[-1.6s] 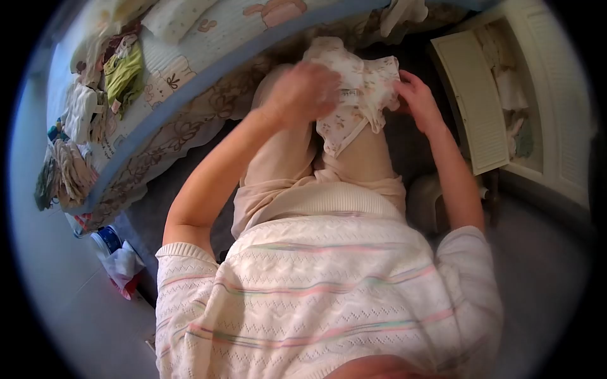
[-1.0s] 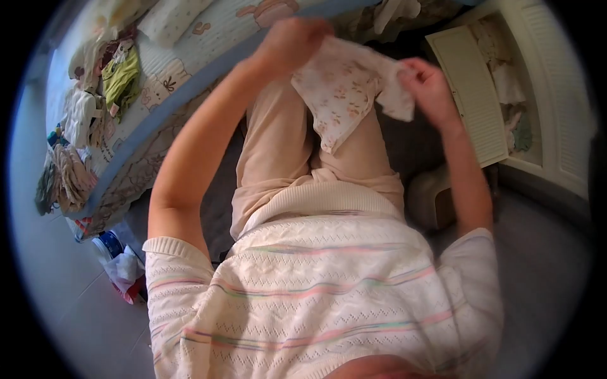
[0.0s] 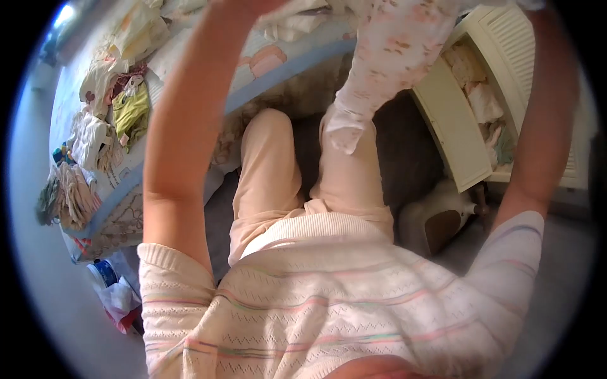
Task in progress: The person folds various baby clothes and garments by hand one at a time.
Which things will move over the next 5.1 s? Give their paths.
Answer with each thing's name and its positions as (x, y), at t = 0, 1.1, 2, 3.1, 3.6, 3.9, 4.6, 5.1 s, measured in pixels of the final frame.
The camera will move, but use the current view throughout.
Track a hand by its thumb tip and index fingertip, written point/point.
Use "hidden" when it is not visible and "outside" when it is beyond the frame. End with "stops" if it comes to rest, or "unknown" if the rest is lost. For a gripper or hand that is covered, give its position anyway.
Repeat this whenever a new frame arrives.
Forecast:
white baby bodysuit with pink floral print: hidden (364, 152) (364, 153) (377, 101) (363, 149) (365, 149) (356, 151) (375, 152)

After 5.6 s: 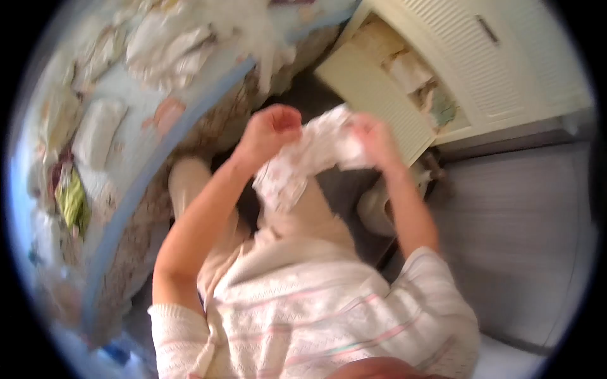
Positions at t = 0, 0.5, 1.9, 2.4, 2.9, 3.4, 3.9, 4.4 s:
white baby bodysuit with pink floral print: (311, 152) (299, 163) (302, 158) (301, 159) (295, 152) (275, 158) (290, 153) (287, 144)
cream louvered cabinet flap door with dark handle: (465, 49) (465, 49) (462, 31) (434, 62) stops
left hand: (298, 134)/(298, 121) (277, 168)/(272, 162) (283, 169)/(284, 162) (282, 170)/(283, 162) (278, 167)/(282, 163) (268, 164)/(271, 156) (251, 145)/(250, 138) (239, 135)/(241, 128)
right hand: (349, 128)/(343, 123) (335, 135)/(334, 121) (497, 38)/(489, 36) (414, 90)/(408, 85) (288, 190)/(283, 160) (288, 168)/(279, 157) outside outside

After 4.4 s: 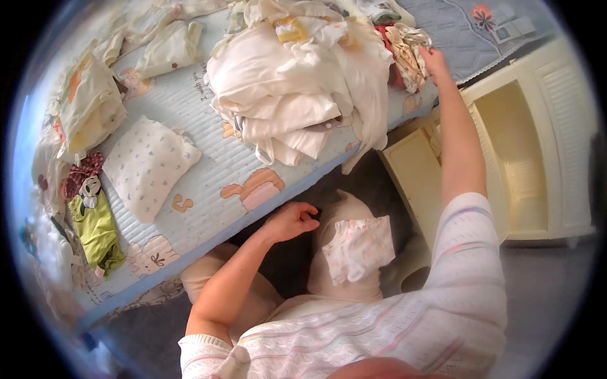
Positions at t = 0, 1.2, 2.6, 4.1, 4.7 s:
white baby bodysuit with green and yellow jungle print: (412, 52) (353, 247) (380, 247) (365, 249) (369, 249)
left hand: (315, 225)/(315, 215) (342, 267)/(330, 239) (344, 268)/(346, 259) (319, 249)/(331, 243) (339, 242)/(333, 240)
right hand: (417, 46)/(418, 49) (376, 275)/(382, 254) (440, 238)/(435, 220) (421, 240)/(414, 225) unknown

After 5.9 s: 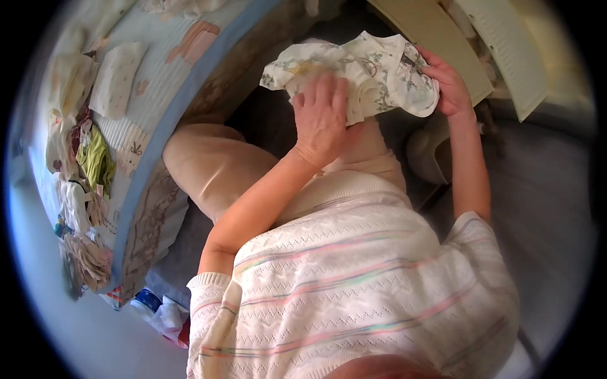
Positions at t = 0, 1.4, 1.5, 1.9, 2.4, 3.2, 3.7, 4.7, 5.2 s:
white baby bodysuit with green and yellow jungle print: (360, 76) (147, 52) (163, 40) (162, 59) (192, 76) (218, 63) (345, 50) (334, 83) (324, 98)
left hand: (353, 122)/(345, 82) (57, 63)/(83, 20) (65, 58)/(95, 18) (106, 16)/outside (139, 17)/outside (156, 64)/(176, 23) (270, 104)/(280, 91) (333, 138)/(347, 112) (316, 149)/(331, 117)
right hand: (422, 67)/(409, 49) outside outside outside (145, 26)/(111, 4) (191, 10)/(192, 11) outside (364, 103)/(357, 62) (354, 79)/(355, 66)

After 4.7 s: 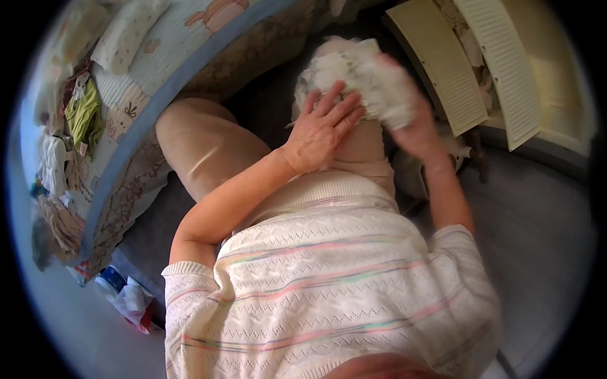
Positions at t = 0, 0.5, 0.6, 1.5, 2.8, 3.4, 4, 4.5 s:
white baby bodysuit with green and yellow jungle print: (356, 81) (341, 93) (341, 93) (351, 91) (316, 102) (347, 94) (383, 82) (386, 79)
left hand: (341, 133)/(360, 111) (324, 141)/(346, 112) (320, 141)/(342, 113) (281, 115)/(281, 103) (256, 127)/(273, 115) (298, 101)/(310, 96) (368, 103)/(375, 83) (373, 127)/(382, 105)
right hand: (381, 105)/(386, 66) (372, 81)/(374, 70) (367, 81)/(367, 73) (394, 74)/(388, 72) (360, 128)/(347, 95) (410, 92)/(406, 74) (435, 88)/(426, 71) (441, 87)/(440, 69)

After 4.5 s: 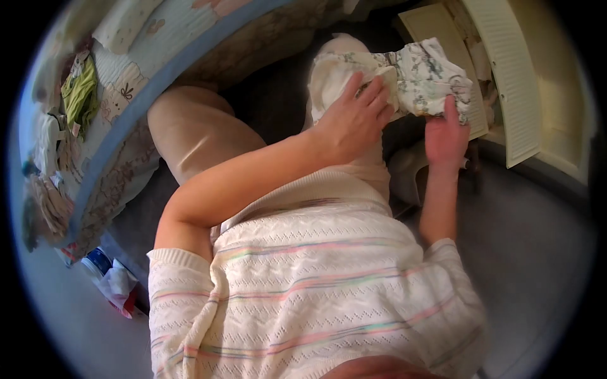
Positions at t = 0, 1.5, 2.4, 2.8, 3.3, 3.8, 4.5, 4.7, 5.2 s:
white baby bodysuit with green and yellow jungle print: (391, 82) (369, 73) (371, 94) (379, 97) stops
cream baby garment with small fruit print: hidden hidden hidden hidden hidden hidden (262, 16) (293, 22) (269, 40)
left hand: (373, 131)/(384, 109) (332, 85)/(330, 63) (338, 99)/(335, 88) (313, 84)/(308, 75) (308, 87)/(309, 83) (299, 71)/(302, 65) (303, 64)/(321, 28) (284, 88)/(305, 44) (278, 94)/(304, 55)
right hand: (448, 98)/(448, 79) (411, 65)/(397, 39) (418, 67)/(410, 58) outside outside unknown

